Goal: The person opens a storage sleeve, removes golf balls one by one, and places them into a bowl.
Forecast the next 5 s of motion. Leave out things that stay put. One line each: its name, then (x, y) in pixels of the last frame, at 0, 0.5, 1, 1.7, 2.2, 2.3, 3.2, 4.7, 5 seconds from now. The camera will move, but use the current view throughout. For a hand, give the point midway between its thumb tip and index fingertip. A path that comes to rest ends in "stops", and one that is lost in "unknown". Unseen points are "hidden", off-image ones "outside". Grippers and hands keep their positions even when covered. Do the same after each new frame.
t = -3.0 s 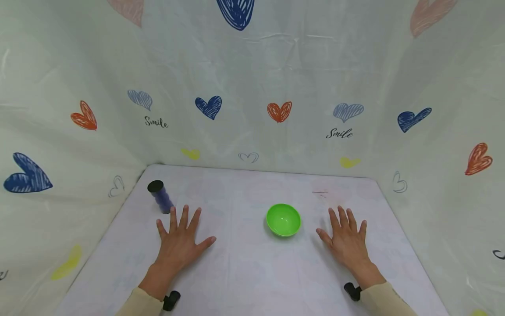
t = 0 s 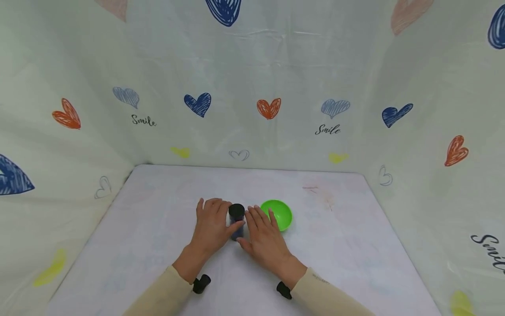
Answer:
black sleeve cap: (237, 211) (245, 211) (251, 211) (253, 224) (251, 220) stops
left hand: (232, 216) (241, 218) (247, 219) (246, 224) (245, 222) (245, 221) (239, 220) stops
right hand: (239, 227) (245, 221) (250, 219) (251, 225) (250, 221) stops

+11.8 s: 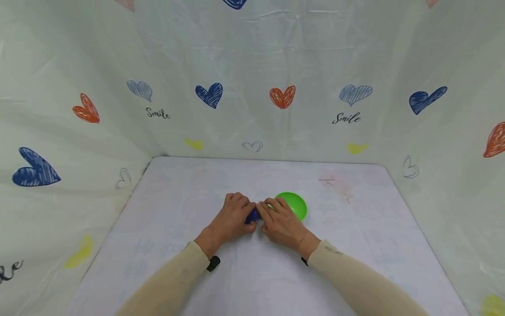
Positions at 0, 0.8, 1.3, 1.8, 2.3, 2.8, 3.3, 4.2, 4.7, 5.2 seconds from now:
clear plastic storage sleeve: (249, 217) (247, 216) (249, 217) (244, 215) (244, 214) (243, 214) (243, 214) (245, 213) (244, 208) (234, 203)
black sleeve cap: (260, 213) (259, 210) (263, 212) (259, 209) (258, 210) (258, 209) (259, 209) (264, 207) (267, 202) (255, 204)
blue golf ball: (255, 214) (254, 212) (256, 214) (250, 212) (251, 211) (250, 211) (250, 210) (251, 209) (248, 206) (235, 200)
left hand: (253, 217) (254, 216) (256, 218) (252, 214) (252, 214) (251, 213) (251, 213) (248, 212) (243, 209) (231, 204)
right hand: (258, 213) (259, 211) (261, 212) (255, 214) (257, 208) (253, 211) (255, 212) (262, 210) (266, 204) (255, 206)

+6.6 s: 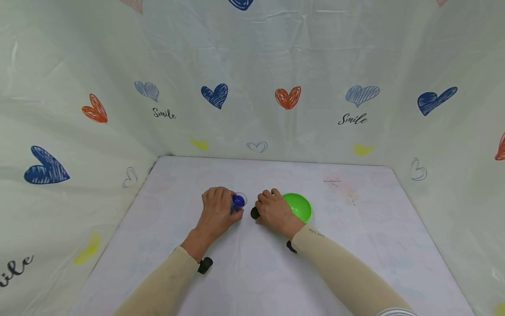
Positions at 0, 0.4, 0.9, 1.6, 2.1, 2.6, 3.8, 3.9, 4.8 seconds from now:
clear plastic storage sleeve: (237, 203) (238, 202) (240, 205) (242, 203) (244, 200) (248, 201) (250, 204) stops
blue golf ball: (238, 201) (241, 201) (244, 203) (248, 201) (250, 200) (254, 202) (261, 206) (261, 207) (263, 209)
left hand: (234, 204) (236, 204) (240, 206) (241, 203) (243, 200) (246, 201) (247, 203) (246, 204) (247, 207)
right hand: (256, 215) (255, 200) (242, 204) (249, 204) (253, 204) (258, 208) (258, 210) stops

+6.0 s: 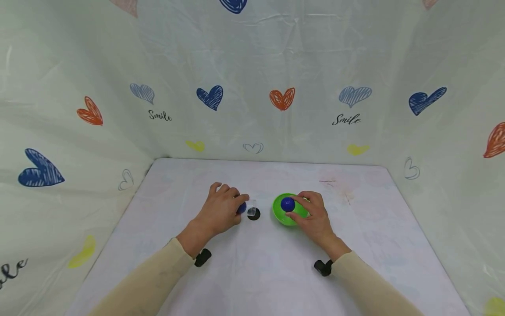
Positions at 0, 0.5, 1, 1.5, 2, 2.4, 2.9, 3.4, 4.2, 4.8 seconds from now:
blue golf ball: (288, 205) (298, 205) (299, 203) (296, 201) (289, 205) stops
blue golf ball: (241, 207) (243, 209) (243, 210) (243, 210) (243, 210) (243, 210) (243, 210) (245, 208) (244, 207) (253, 207)
right hand: (287, 210) (298, 209) (299, 208) (295, 205) (289, 208) (288, 209) (288, 205) (267, 206) (254, 212) (254, 212)

